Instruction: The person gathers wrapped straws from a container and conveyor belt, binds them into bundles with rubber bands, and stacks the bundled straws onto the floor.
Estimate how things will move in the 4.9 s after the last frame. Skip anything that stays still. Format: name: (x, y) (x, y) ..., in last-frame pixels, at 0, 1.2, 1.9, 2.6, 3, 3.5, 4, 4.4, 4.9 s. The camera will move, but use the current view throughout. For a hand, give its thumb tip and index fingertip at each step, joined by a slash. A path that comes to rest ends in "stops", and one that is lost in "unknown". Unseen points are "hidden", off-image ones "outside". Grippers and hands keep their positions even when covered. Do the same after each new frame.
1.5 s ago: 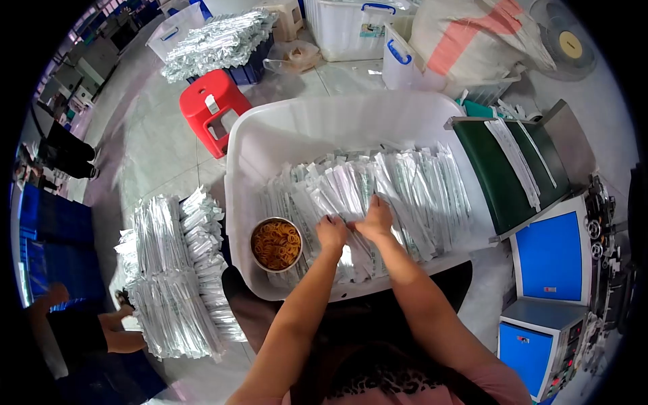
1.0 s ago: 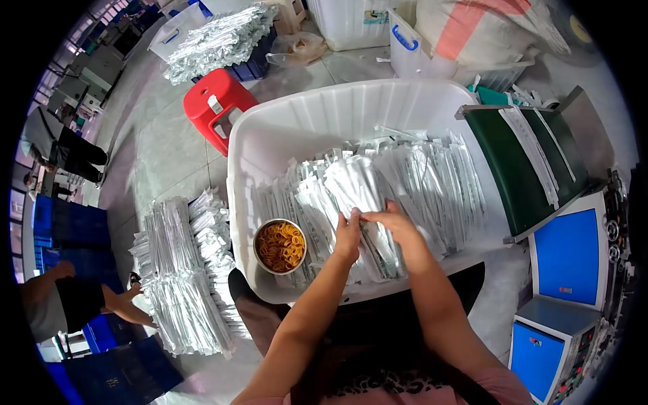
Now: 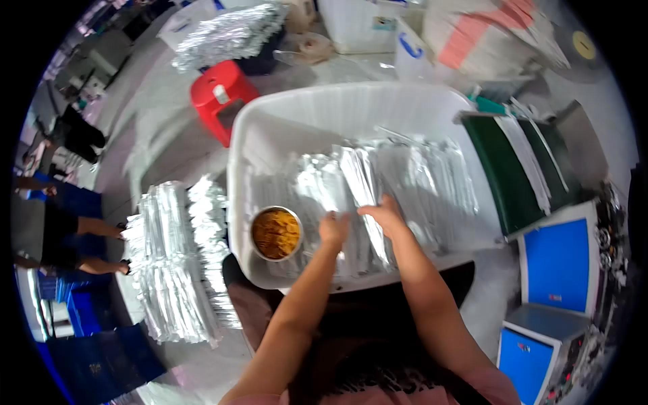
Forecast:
bundle of wrapped straws: (367, 205) (331, 303) (321, 310) (276, 299) (286, 294) (288, 321) (224, 314) (238, 313) (262, 312)
left hand: (348, 213)/(333, 213) (347, 334)/(372, 305) (330, 303)/(346, 278) (264, 282)/(274, 264) (277, 281)/(301, 258) (302, 321)/(330, 294) (219, 311)/(225, 287) (237, 309)/(240, 283) (270, 324)/(281, 285)
right hand: (359, 210)/(381, 196) (342, 278)/(317, 219) (297, 257)/(293, 246) (367, 215)/(377, 205) (309, 317)/(312, 293) (264, 264)/(263, 263) (285, 243)/(289, 243) (274, 240)/(275, 239) (299, 214)/(295, 208)

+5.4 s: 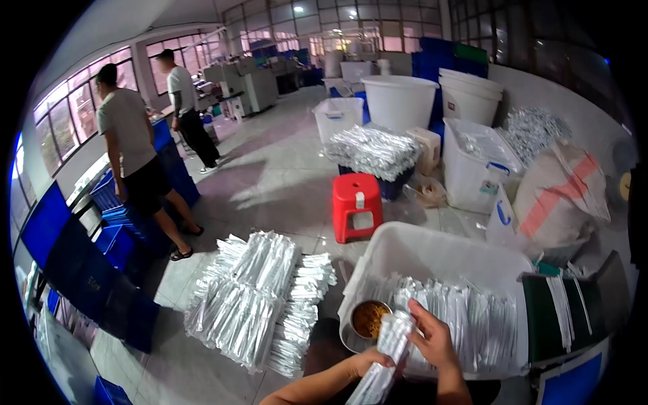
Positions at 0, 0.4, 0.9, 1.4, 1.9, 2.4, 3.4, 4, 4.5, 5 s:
bundle of wrapped straws: (384, 359) (403, 365) (280, 273) (239, 253) hidden hidden hidden hidden hidden hidden
bundle of wrapped straws: hidden hidden hidden hidden hidden hidden (429, 308) (454, 295) (404, 354) (404, 361)
left hand: (390, 366)/(406, 358) (409, 384)/(420, 360) (286, 302)/(270, 290) (240, 265)/(230, 257) (278, 284)/(265, 277) (366, 351)/(369, 330) (393, 339)/(386, 319) (468, 308)/(459, 283) (412, 344)/(421, 345) (416, 359)/(425, 353)
right hand: (410, 332)/(413, 310) (426, 339)/(430, 296) (312, 335)/(321, 314) (303, 334)/(305, 324) (375, 325)/(385, 313) (408, 330)/(437, 316) (416, 327)/(434, 319) (447, 342)/(448, 320) (412, 362)/(427, 339) (404, 329)/(402, 322)

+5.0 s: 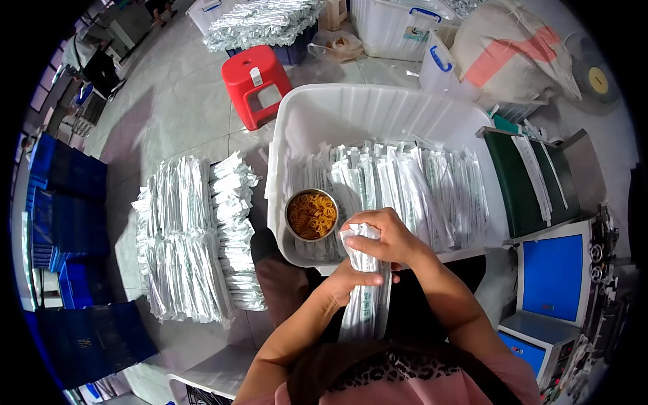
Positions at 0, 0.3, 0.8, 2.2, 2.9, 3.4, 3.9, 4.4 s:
bundle of wrapped straws: (366, 283) (314, 265) (296, 269) (399, 304) (337, 249) (207, 161) (209, 199) hidden
yellow rubber band: hidden hidden hidden hidden (334, 244) (206, 161) hidden hidden
left hand: (380, 279)/(390, 260) (318, 264)/(322, 242) (303, 258)/(299, 235) (422, 311)/(431, 294) (364, 304)/(362, 282) (223, 193)/(205, 193) (218, 216)/(201, 213) (275, 239)/(261, 224)
right hand: (352, 242)/(345, 229) (319, 214)/(314, 212) (316, 223)/(313, 218) (434, 280)/(424, 258) (340, 246)/(314, 227) (288, 235)/(286, 209) (412, 220)/(433, 201) (403, 208)/(425, 193)

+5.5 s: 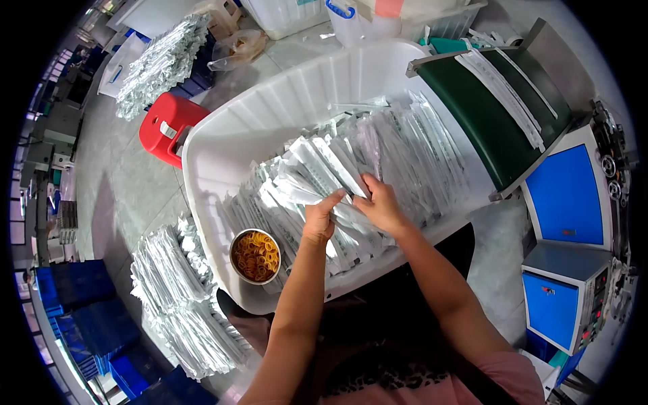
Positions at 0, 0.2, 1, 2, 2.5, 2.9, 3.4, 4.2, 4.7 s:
bundle of wrapped straws: (334, 194) (335, 192) (290, 302) (271, 318) (277, 317) (274, 347) (227, 345) (272, 332) (303, 300)
left hand: (341, 194)/(331, 177) (341, 189)/(321, 172) (269, 309)/(304, 263) (266, 313)/(275, 295) (278, 317)/(285, 292) (265, 356)/(297, 310) (223, 347)/(225, 321) (273, 346)/(264, 315) (310, 329)/(289, 289)
right hand: (355, 195)/(358, 183) (358, 192)/(360, 180) (306, 350)/(295, 318) (331, 221)/(337, 221) (263, 313)/(269, 290) (242, 309)/(245, 306) (258, 262)/(257, 258) (275, 305)/(279, 294) (303, 265)/(294, 253)

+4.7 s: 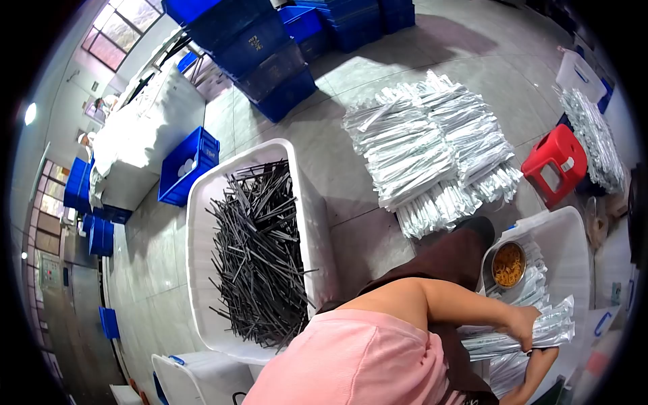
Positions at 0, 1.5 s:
bundle of wrapped straws: (518, 334) (499, 374)
left hand: (522, 351)/(539, 335) (468, 383)/(493, 372)
right hand: (540, 340)/(544, 333) (555, 365)/(564, 355)

